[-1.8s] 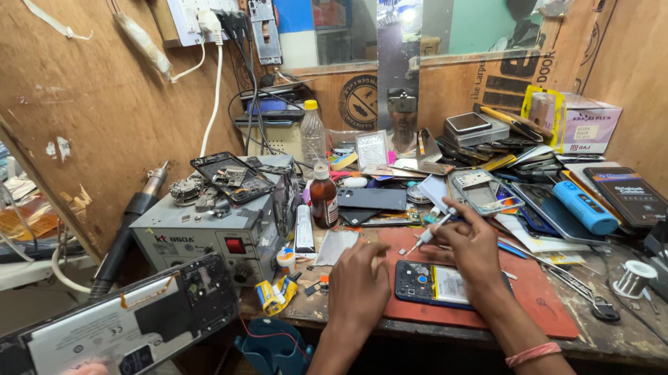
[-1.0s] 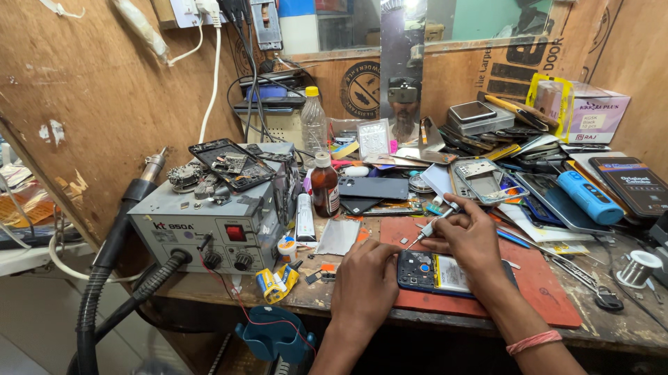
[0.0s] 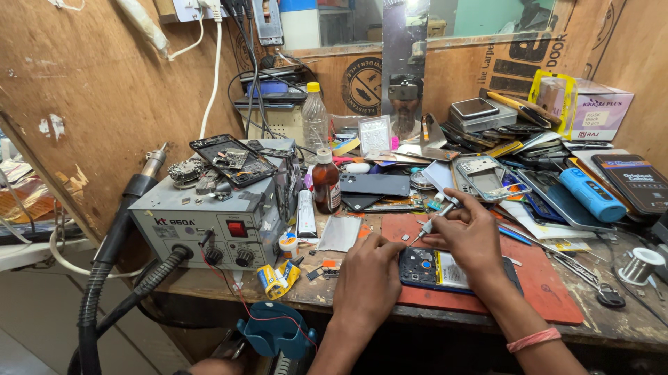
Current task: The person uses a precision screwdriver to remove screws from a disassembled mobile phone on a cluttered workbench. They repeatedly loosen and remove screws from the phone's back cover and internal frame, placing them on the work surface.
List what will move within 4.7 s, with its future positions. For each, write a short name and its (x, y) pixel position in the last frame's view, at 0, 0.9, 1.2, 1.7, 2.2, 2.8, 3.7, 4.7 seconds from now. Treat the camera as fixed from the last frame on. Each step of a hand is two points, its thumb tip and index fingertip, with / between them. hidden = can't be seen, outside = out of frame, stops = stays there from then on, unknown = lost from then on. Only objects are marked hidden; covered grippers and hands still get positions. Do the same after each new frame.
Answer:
precision screwdriver: (433, 221) (416, 214) (422, 219) (414, 220) (418, 219) (415, 223) (417, 224) (424, 210)
left hand: (392, 257)/(402, 248) (393, 262)/(403, 245) (391, 262)/(402, 246) (391, 261)/(402, 247) (390, 261)/(402, 247) (390, 259)/(402, 245) (391, 257)/(397, 247) (329, 247)/(333, 235)
right hand: (433, 216)/(443, 189) (408, 212)/(410, 180) (415, 214)/(425, 187) (404, 215)/(405, 179) (405, 217)/(413, 190) (407, 218)/(403, 183) (412, 225)/(408, 189) (415, 214)/(431, 176)

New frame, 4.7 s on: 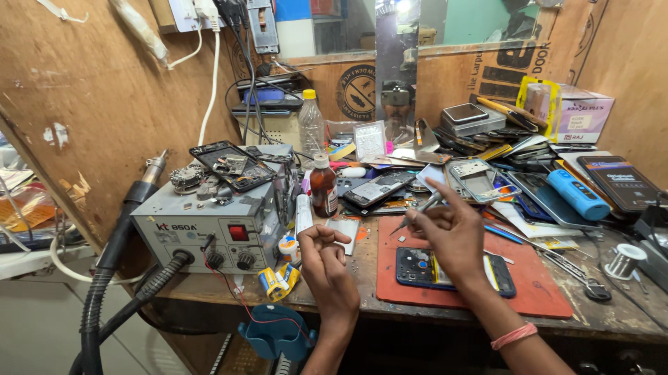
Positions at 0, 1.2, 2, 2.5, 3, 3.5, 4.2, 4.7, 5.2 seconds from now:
precision screwdriver: (420, 211) (449, 237) (442, 244) (443, 246) (422, 252) (432, 244) (430, 249) (428, 240) (430, 243)
left hand: (328, 248)/(332, 237) (393, 268)/(406, 270) (392, 269)/(406, 273) (395, 269)/(408, 275) (399, 270)/(409, 270) (417, 294)/(413, 240) (413, 287)/(404, 234) (395, 273)/(404, 237) (365, 255)/(378, 219)
right hand: (411, 215)/(425, 178) (444, 227)/(452, 202) (434, 239)/(439, 208) (434, 241)/(440, 210) (411, 262)/(410, 214) (419, 253)/(418, 213) (417, 254)/(419, 217) (415, 248)/(412, 205) (415, 251)/(416, 208)

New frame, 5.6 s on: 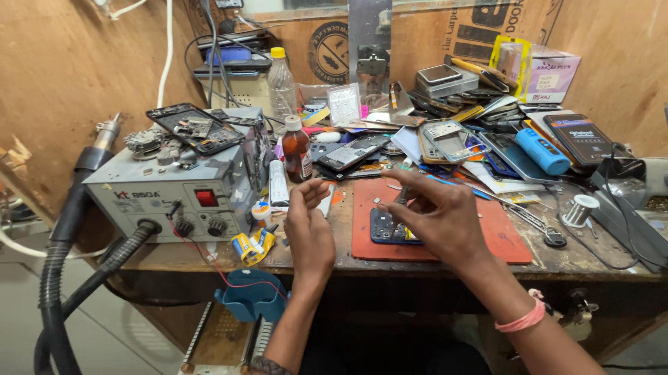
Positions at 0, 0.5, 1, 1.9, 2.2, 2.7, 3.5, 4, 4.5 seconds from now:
precision screwdriver: (401, 202) (388, 189) (352, 202) (430, 197) (400, 194) (403, 196) (403, 198) stops
left hand: (311, 212)/(318, 185) (300, 198)/(315, 183) (304, 199)/(319, 184) (357, 221)/(368, 199) (356, 223)/(369, 210) (356, 224)/(371, 214) (355, 226)/(371, 215) (356, 225)/(373, 220) (360, 225)/(375, 221)
right hand: (382, 209)/(385, 171) (382, 199)/(397, 150) (345, 212)/(354, 162) (421, 197)/(438, 160) (392, 190)/(406, 158) (389, 193)/(408, 162) (385, 189)/(407, 170) (388, 190)/(408, 171) (383, 193)/(403, 161)

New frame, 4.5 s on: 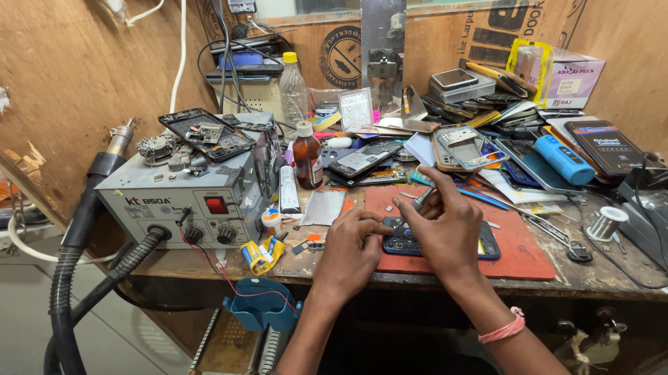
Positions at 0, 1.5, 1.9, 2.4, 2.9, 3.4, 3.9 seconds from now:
precision screwdriver: (413, 208) (399, 201) (398, 199) (391, 207) (405, 196) (355, 208) (393, 197)
left hand: (373, 234)/(389, 230) (365, 236)/(377, 204) (367, 235)/(378, 205) (366, 239)/(380, 210) (288, 214)/(300, 202) (294, 216)/(307, 203) (321, 215)/(331, 205)
right hand: (398, 201)/(419, 168) (387, 206)/(391, 175) (389, 200)/(388, 158) (378, 215)/(371, 179) (402, 202)/(420, 157) (349, 217)/(358, 170) (392, 202)/(409, 158)

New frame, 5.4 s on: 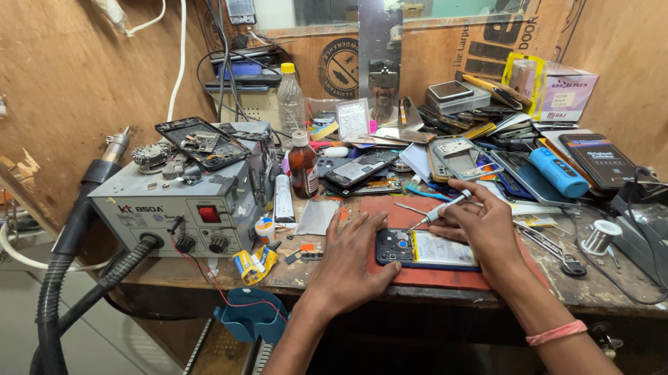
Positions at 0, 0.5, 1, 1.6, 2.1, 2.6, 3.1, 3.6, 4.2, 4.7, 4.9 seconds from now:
precision screwdriver: (438, 211) (439, 210) (438, 211) (443, 205) (439, 208) (440, 209) (435, 211) (437, 206) (434, 208) (406, 202) (406, 206)
left hand: (396, 269)/(380, 215) (396, 266)/(381, 213) (396, 267)/(403, 226) (397, 269)/(404, 234) (400, 269)/(400, 238) (401, 268)/(399, 238) (402, 269)/(402, 231) (402, 267)/(396, 237) stops
right hand: (446, 206)/(449, 184) (444, 209)/(449, 183) (439, 209)/(445, 178) (445, 206)/(461, 170) (439, 208)/(452, 173) (438, 209)/(449, 176) (434, 208)/(447, 174) (439, 206)/(454, 171) (432, 208)/(447, 175) (395, 207)/(399, 182) (396, 197)/(401, 184)

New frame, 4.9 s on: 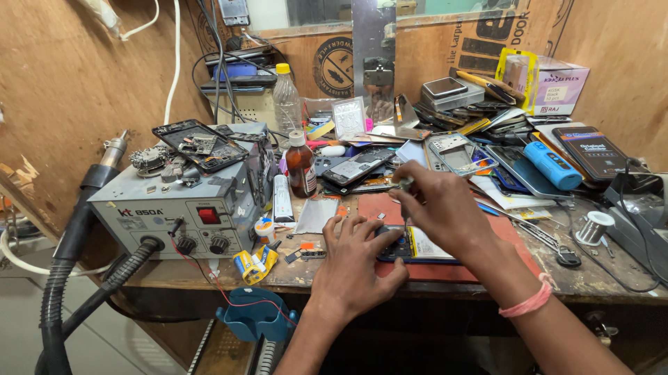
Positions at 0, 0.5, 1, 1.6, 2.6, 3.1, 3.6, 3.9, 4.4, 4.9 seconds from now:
precision screwdriver: (404, 203) (413, 198) (407, 201) (409, 202) (409, 215) (418, 202) (383, 199) (384, 199) (503, 191) (511, 214)
left hand: (403, 265)/(397, 233) (401, 264)/(397, 230) (402, 265)/(399, 233) (403, 267)/(379, 202) (397, 266)/(383, 219) (302, 220)/(322, 202) (303, 217)/(330, 209) (306, 217)/(339, 217) (397, 262)/(383, 224) (407, 260)/(401, 229)
right hand: (394, 195)/(399, 181) (397, 191)/(409, 157) (396, 196)/(402, 168) (399, 201)/(394, 175) (408, 221)/(397, 178) (407, 207)/(417, 166) (378, 205)/(397, 160) (378, 204)/(395, 162) (509, 193)/(531, 161) (519, 211)/(530, 183)

